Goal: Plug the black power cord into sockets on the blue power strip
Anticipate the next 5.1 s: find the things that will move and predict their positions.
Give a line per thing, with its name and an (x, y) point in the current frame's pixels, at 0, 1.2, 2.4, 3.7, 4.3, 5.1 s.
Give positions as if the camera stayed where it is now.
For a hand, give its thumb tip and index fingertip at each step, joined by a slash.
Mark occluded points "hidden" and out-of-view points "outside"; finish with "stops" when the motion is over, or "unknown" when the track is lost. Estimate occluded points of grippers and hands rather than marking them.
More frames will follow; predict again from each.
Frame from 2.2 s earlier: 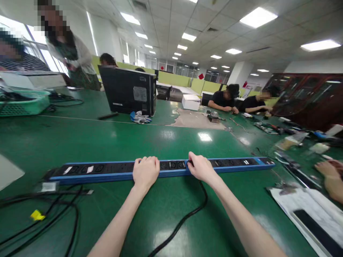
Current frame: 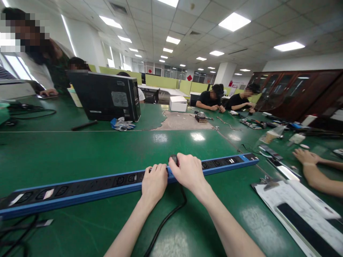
black power cord: (174, 211) (165, 203) (218, 231) (216, 235) stops
right hand: (172, 159)/(178, 165) (204, 173)/(201, 166) (202, 162)/(205, 166) (197, 162)/(203, 169) (196, 166)/(203, 173) (196, 165)/(203, 172)

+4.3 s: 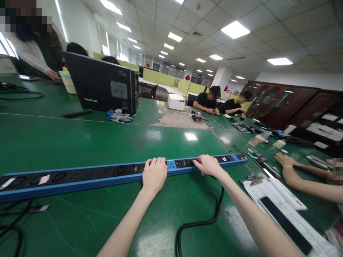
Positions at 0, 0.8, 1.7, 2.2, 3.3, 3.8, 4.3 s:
black power cord: (210, 223) (210, 222) (210, 221) (212, 213) (224, 215) (226, 219) (229, 187)
left hand: (166, 164)/(167, 162) (166, 164)/(168, 161) (166, 164)/(167, 162) (167, 164)/(168, 161) (169, 165)/(169, 160) (170, 164)/(170, 159) (226, 197)/(228, 207)
right hand: (195, 161)/(201, 168) (195, 160)/(200, 167) (196, 159)/(201, 162) (210, 156)/(210, 163) (222, 169)/(222, 167) (226, 169)/(219, 159) (227, 145)/(224, 138)

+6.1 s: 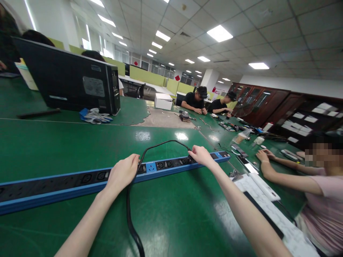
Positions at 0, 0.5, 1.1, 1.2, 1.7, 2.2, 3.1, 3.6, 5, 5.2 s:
left hand: (139, 157)/(141, 157) (138, 161)/(139, 161) (138, 161)/(139, 161) (138, 161)/(139, 161) (138, 161)/(139, 161) (139, 160)/(138, 161) (139, 160)/(137, 160) stops

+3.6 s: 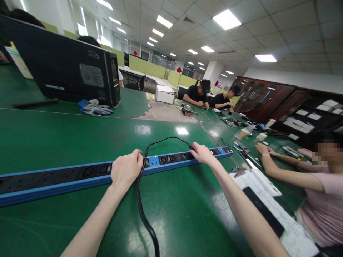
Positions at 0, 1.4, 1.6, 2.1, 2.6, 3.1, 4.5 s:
black power cord: (148, 148) (148, 147) (148, 147) (148, 147) (148, 147) (151, 147) (168, 155)
left hand: (142, 155)/(140, 155) (141, 153)/(139, 156) (141, 154)/(138, 155) (140, 154)/(138, 156) (141, 154)/(139, 155) (141, 154)/(138, 155) (169, 163)/(170, 162)
right hand: (191, 150)/(195, 150) (193, 150)/(197, 151) (193, 150)/(197, 151) (190, 148)/(194, 149) (190, 147)/(193, 150) (195, 139)/(197, 143) (209, 146)/(209, 148)

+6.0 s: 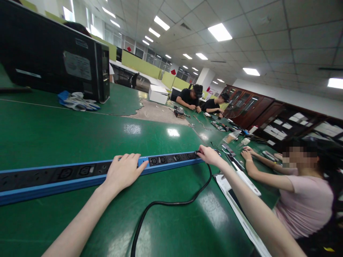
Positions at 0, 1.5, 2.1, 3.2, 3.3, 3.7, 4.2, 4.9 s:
black power cord: (180, 204) (180, 208) (179, 208) (181, 207) (181, 206) (180, 207) (182, 206) (193, 194)
left hand: (147, 162)/(143, 158) (147, 161)/(140, 162) (146, 162)/(140, 160) (176, 166)/(170, 155) stops
right hand: (198, 154)/(200, 153) (196, 155)/(197, 155) (194, 155)/(196, 154) (196, 153)/(199, 155) (196, 153)/(199, 155) (196, 153)/(198, 155) (209, 149)/(207, 154) (217, 150)/(217, 149)

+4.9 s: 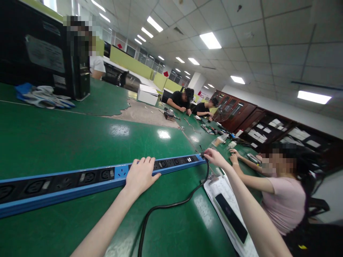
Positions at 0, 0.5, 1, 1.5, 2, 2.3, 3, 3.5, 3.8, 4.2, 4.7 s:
black power cord: (180, 203) (187, 202) (187, 204) (186, 205) (187, 205) (187, 205) (188, 205) (187, 205) (188, 196) (189, 198) (192, 199)
right hand: (205, 155)/(205, 154) (200, 156)/(200, 154) (200, 156)/(200, 155) (198, 157)/(199, 156) (198, 158)/(198, 157) (198, 158)/(199, 157) (198, 157)/(201, 158) (199, 158)/(201, 158) (203, 147)/(205, 148) (209, 153)/(208, 155) (203, 156)/(205, 155)

